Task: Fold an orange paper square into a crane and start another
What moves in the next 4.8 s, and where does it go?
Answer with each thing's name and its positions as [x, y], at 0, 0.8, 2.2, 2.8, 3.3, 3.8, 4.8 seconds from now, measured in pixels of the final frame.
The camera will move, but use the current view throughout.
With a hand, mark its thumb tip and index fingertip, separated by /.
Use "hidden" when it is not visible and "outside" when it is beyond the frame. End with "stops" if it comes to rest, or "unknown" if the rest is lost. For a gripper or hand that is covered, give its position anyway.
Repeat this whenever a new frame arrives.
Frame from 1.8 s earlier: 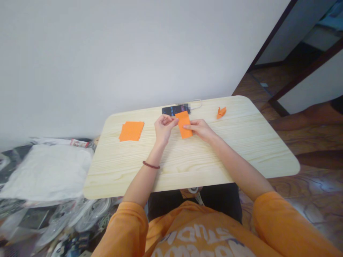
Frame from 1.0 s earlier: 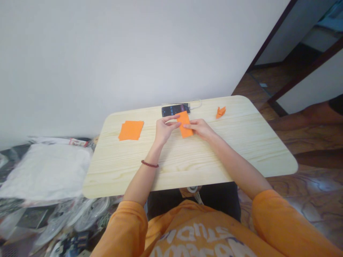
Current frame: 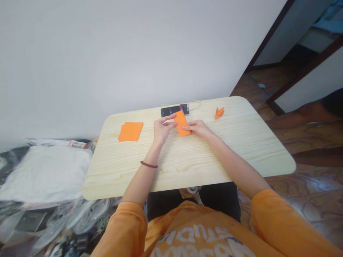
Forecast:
orange origami paper sheet: [182, 123] [186, 129] [182, 124] [180, 119] stops
left hand: [179, 123]/[176, 116] [183, 126]/[182, 120] [179, 123]/[175, 116] [176, 120]/[172, 113] [176, 119]/[171, 112] [176, 119]/[172, 112] [180, 121]/[175, 113]
right hand: [182, 127]/[183, 128] [188, 119]/[188, 119] [183, 120]/[188, 126] [182, 122]/[190, 127] [181, 126]/[184, 130] [180, 127]/[184, 130] [183, 122]/[186, 126]

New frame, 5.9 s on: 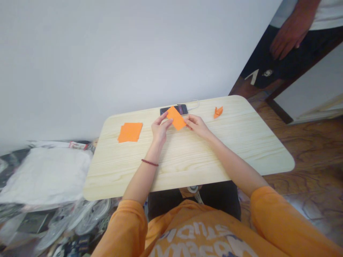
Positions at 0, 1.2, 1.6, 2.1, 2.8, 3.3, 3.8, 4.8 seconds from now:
orange origami paper sheet: [176, 118] [180, 119] [182, 120] [180, 120] [181, 122] stops
left hand: [174, 120]/[168, 113] [176, 122]/[175, 116] [178, 122]/[177, 119] [178, 120]/[176, 119] stops
right hand: [183, 120]/[186, 124] [184, 120]/[186, 120] [186, 118]/[189, 117] [185, 120]/[185, 118] stops

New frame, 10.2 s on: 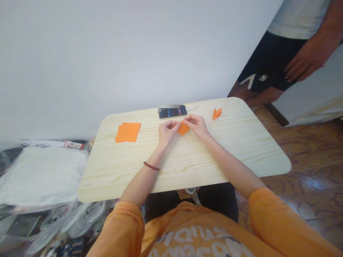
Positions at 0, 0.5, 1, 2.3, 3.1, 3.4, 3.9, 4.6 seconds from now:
orange origami paper sheet: [183, 128] [183, 128] [179, 125] [184, 123] [178, 126] [175, 124] [181, 120] [181, 121]
left hand: [182, 123]/[180, 124] [180, 122]/[178, 123] [176, 120]/[174, 121] [178, 122]/[177, 122] [175, 123]/[173, 118] [172, 122]/[168, 120] [177, 122]/[177, 119] [186, 129]/[178, 124]
right hand: [183, 121]/[184, 122] [183, 122]/[184, 123] [184, 120]/[185, 121] [185, 118]/[185, 119] [180, 125]/[180, 119] [177, 131]/[176, 121] [185, 120]/[185, 121] [182, 122]/[185, 125]

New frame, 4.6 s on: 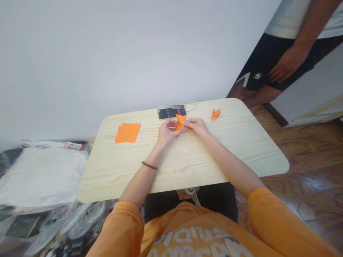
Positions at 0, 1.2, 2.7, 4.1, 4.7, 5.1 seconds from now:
left hand: [185, 129]/[178, 124] [175, 124]/[173, 117] [183, 127]/[174, 114] [179, 127]/[178, 123] [172, 124]/[168, 117] [173, 122]/[169, 120]
right hand: [181, 123]/[185, 126] [184, 123]/[188, 124] [182, 121]/[191, 117] [184, 122]/[186, 111] [183, 127]/[180, 125] [182, 128]/[181, 125]

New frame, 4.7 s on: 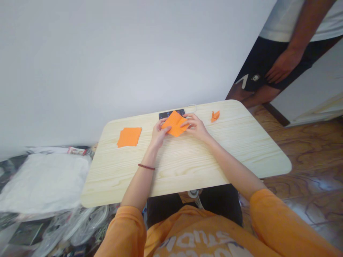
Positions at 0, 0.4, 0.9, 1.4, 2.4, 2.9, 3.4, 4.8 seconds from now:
left hand: [173, 127]/[169, 120] [173, 125]/[169, 123] [177, 131]/[176, 120] [177, 124]/[177, 122] [175, 123]/[171, 118] [174, 123]/[171, 120] [175, 123]/[172, 121] [174, 123]/[169, 120]
right hand: [184, 129]/[181, 128] [182, 130]/[182, 127] [185, 123]/[189, 123] [184, 125]/[188, 124] [182, 128]/[183, 119] stops

